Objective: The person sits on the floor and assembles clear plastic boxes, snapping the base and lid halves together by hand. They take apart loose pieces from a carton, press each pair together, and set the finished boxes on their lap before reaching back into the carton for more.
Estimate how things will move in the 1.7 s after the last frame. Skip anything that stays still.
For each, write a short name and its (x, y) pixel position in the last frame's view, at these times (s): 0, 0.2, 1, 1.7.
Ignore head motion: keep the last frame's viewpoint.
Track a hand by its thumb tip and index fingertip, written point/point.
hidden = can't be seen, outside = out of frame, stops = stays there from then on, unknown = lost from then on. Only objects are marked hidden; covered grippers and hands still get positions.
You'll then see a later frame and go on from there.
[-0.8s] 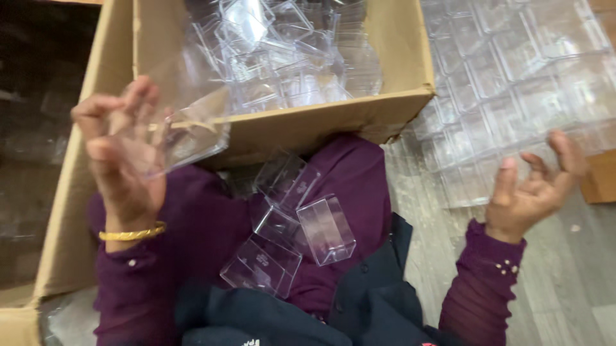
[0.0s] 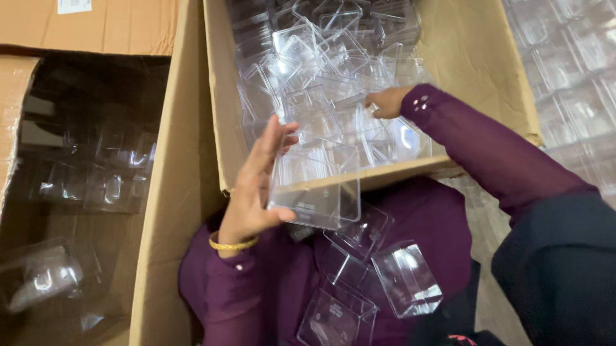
clear plastic box base: (316, 187) (316, 182) (339, 200) (348, 209)
clear plastic box lid: hidden (360, 115) (440, 148) (399, 188)
left hand: (296, 221)/(274, 118) (300, 222)/(275, 117) (344, 249)/(311, 146) (368, 265)/(345, 152)
right hand: (369, 120)/(362, 106) (369, 117)/(367, 101) (462, 178)/(474, 122) (387, 245)/(419, 143)

